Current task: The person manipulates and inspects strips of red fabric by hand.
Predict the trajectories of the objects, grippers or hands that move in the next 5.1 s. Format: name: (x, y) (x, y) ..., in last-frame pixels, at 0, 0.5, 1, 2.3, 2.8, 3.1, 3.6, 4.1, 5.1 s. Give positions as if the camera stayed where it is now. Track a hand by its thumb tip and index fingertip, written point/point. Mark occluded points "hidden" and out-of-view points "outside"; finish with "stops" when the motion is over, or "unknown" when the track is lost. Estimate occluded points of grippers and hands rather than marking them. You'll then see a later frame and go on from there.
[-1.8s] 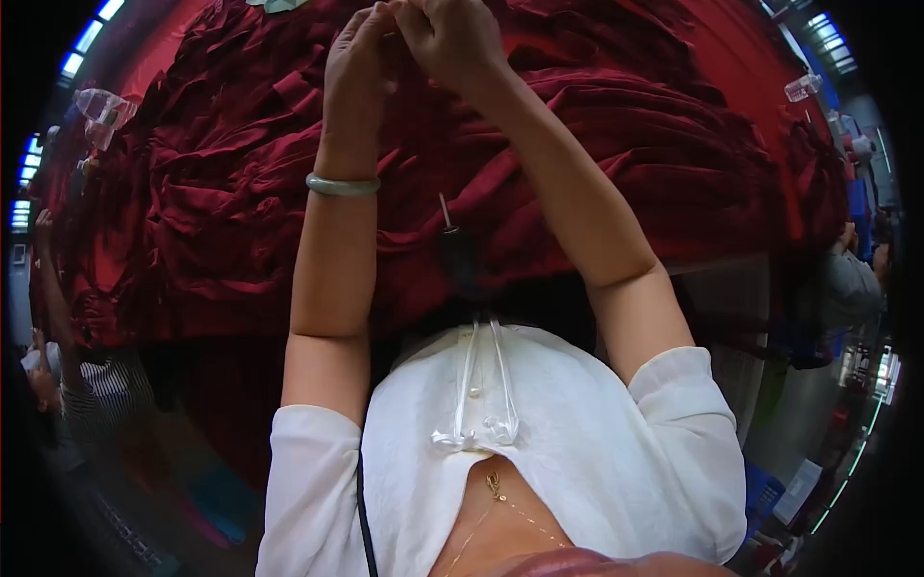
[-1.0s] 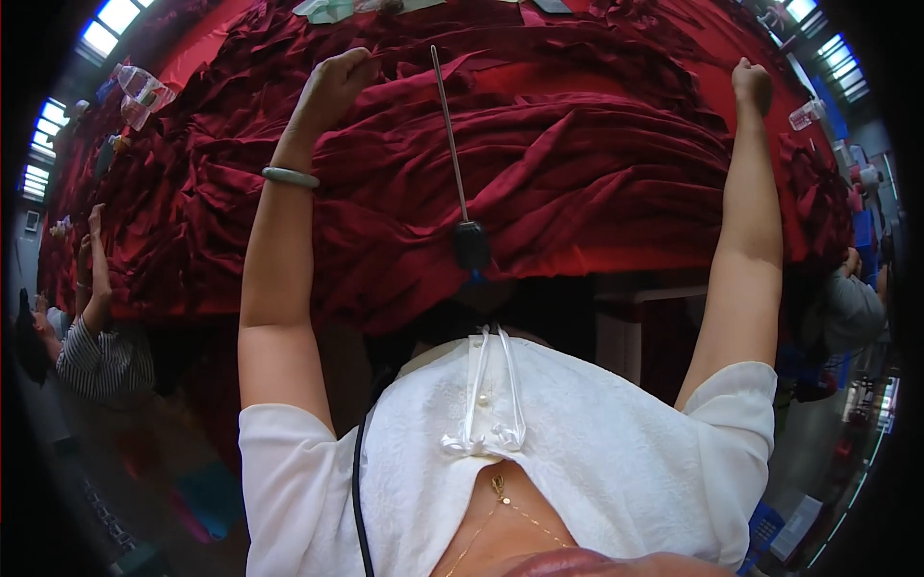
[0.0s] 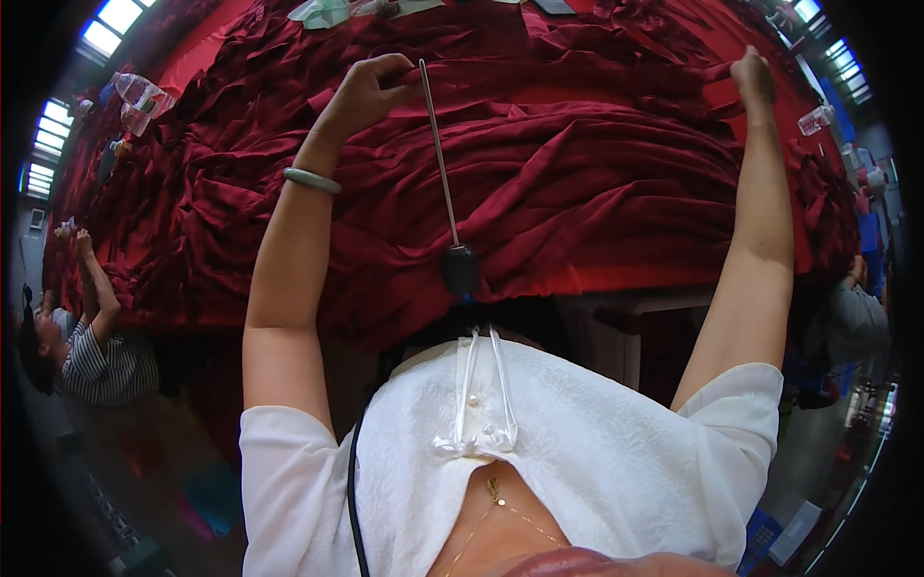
dark red fabric strip: (570, 71) (467, 52) (446, 59) (430, 116) (425, 63) (423, 61) (421, 65) (443, 63) (426, 82)
left hand: (425, 88)/(419, 75) (425, 87)/(426, 82) (411, 70)/(415, 75) (415, 115)/(428, 105) (419, 61)/(419, 63) (418, 66)/(417, 67) (419, 72)/(425, 80) (420, 39)/(434, 48) (410, 79)/(425, 87)
right hand: (744, 55)/(744, 48) outside/(520, 6) (500, 19)/(503, 1) (439, 110)/(443, 116) (434, 57)/(445, 55) (431, 66)/(437, 69) (422, 39)/(443, 79) (448, 105)/(447, 139) (437, 93)/(461, 105)

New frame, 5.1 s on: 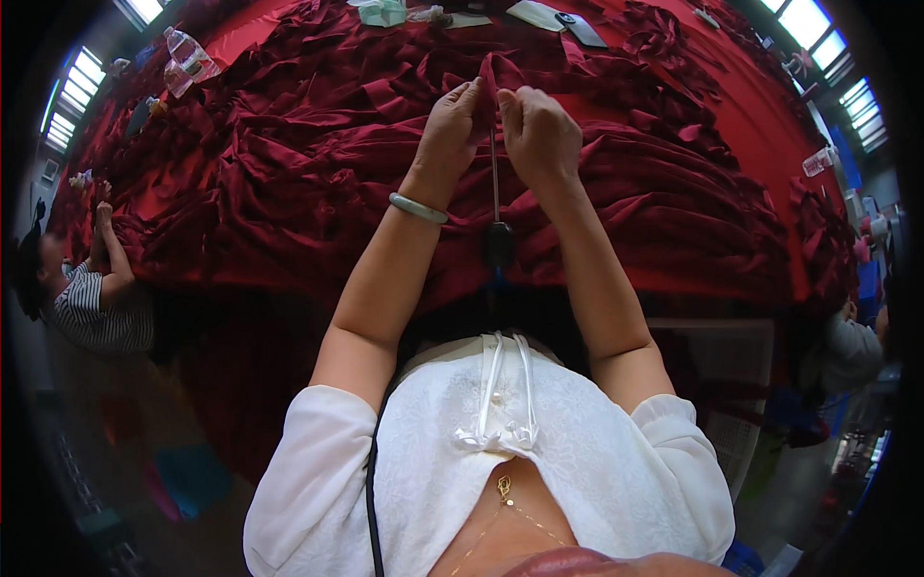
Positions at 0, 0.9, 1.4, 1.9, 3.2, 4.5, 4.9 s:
dark red fabric strip: (491, 84) (494, 107) (486, 98) (488, 103) (498, 90) (489, 123) (492, 108)
left hand: (475, 79)/(488, 88) (495, 118)/(507, 120) (470, 83)/(479, 87) (458, 102)/(465, 111) (479, 89)/(486, 104) (474, 122)/(481, 139) (479, 77)/(484, 91)
right hand: (503, 93)/(517, 108) (512, 45)/(507, 77) (482, 114)/(509, 100) (477, 100)/(482, 115) (515, 83)/(514, 91) (463, 44)/(470, 52) (501, 86)/(503, 89)

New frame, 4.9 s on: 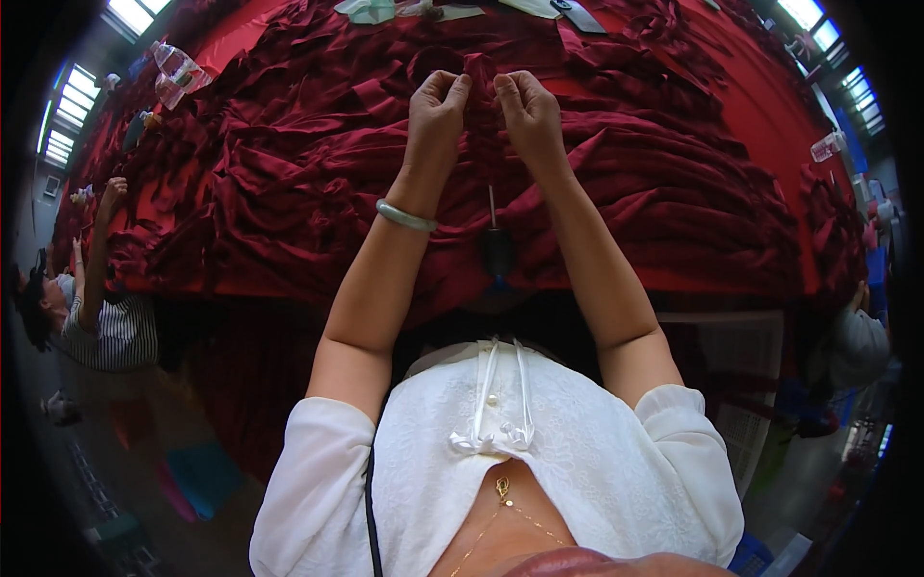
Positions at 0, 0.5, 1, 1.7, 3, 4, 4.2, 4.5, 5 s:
dark red fabric strip: (482, 104) (475, 100) (475, 82) (473, 93) (475, 96) (473, 86) (473, 88) (480, 91) (470, 88)
left hand: (467, 72)/(473, 86) (464, 70)/(460, 73) (460, 58)/(469, 61) (464, 63)/(470, 69) (454, 81)/(465, 84) (455, 58)/(466, 60) (457, 67)/(465, 72) (471, 58)/(475, 63) (461, 58)/(470, 59)
right hand: (491, 80)/(494, 82) (476, 3)/(472, 11) (476, 87)/(486, 104) (478, 88)/(489, 103) (476, 103)/(478, 110) (470, 92)/(475, 96) (468, 107)/(475, 109) (460, 117)/(498, 99) (461, 98)/(460, 105)

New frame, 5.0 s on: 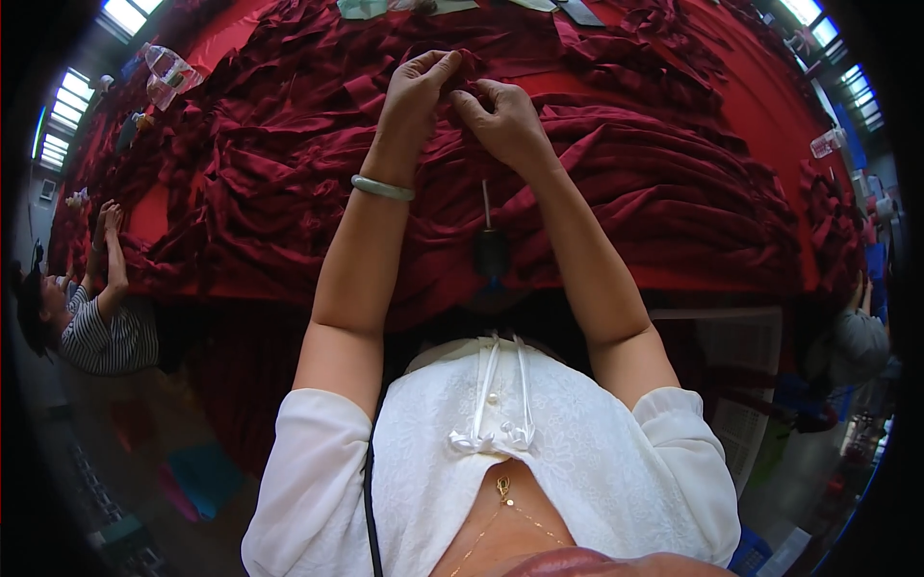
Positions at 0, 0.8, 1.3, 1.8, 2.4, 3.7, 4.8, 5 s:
dark red fabric strip: (463, 84) (472, 87) (471, 75) (468, 100) (466, 93) (474, 92) (247, 29) (304, 84)
left hand: (453, 53)/(463, 53) (446, 51)/(464, 52) (455, 52)/(461, 54) (453, 57)/(458, 60) (453, 51)/(460, 51) (460, 57)/(470, 57) (272, 31)/outside (269, 31)/(279, 6)
right hand: (453, 94)/(453, 102) (484, 94)/(464, 101) (458, 84)/(474, 94) (470, 113)/(476, 123) (471, 100)/(466, 115) (471, 79)/(493, 93) outside (208, 13)/(226, 13)

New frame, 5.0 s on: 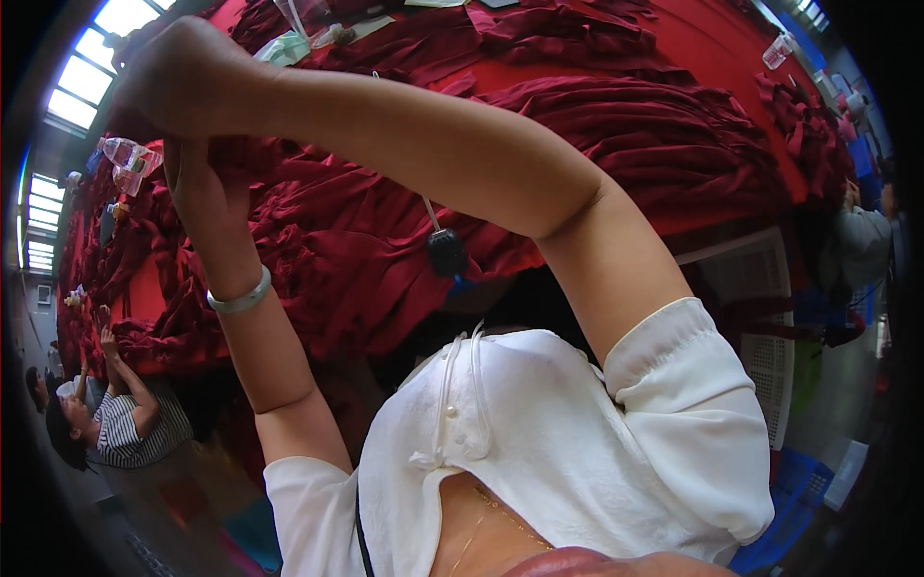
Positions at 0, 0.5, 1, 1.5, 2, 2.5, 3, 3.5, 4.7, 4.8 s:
dark red fabric strip: (238, 156) (301, 63) (249, 53) (513, 75) (498, 142) (500, 137) hidden hidden hidden hidden
dark red fabric strip: hidden hidden (532, 27) (532, 27) (532, 27) (506, 22) (405, 9) outside (347, 56) (346, 59)
left hand: (188, 127)/(192, 99) (155, 294)/(147, 282) (88, 249)/(84, 236) (290, 167)/(280, 166) (294, 203)/(288, 195) (296, 203)/(293, 171) (326, 75)/(320, 45) (406, 50)/(409, 43) (337, 53)/(332, 42) (347, 51)/(344, 38)
right hand: (134, 128)/(149, 122) outside outside (741, 44)/(750, 51) (748, 117)/(751, 116) (507, 25)/(519, 7) outside outside (372, 47)/(375, 46) (366, 40)/(368, 41)

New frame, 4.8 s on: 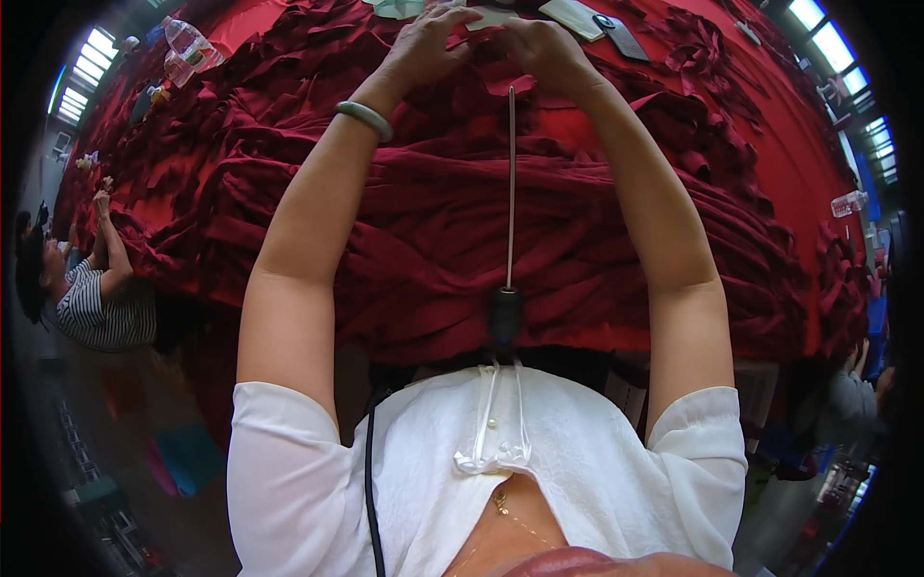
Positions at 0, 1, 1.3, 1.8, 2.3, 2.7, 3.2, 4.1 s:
dark red fabric strip: (484, 50) (497, 63) (496, 83) (504, 111) (506, 95) (502, 97) (488, 97) (484, 120)
left hand: (473, 34)/(475, 19) (469, 21)/(484, 19) (474, 64)/(476, 66) (495, 105)/(506, 102) (498, 92)/(499, 93) (495, 90)/(493, 88) (494, 87)/(491, 90) (488, 122)/(491, 121)
right hand: (498, 33)/(498, 34) (502, 90)/(497, 86) (507, 95)/(510, 88) (510, 97)/(508, 100) (513, 90)/(521, 86) (515, 96)/(523, 100) (503, 76)/(503, 99) (505, 88)/(509, 112)

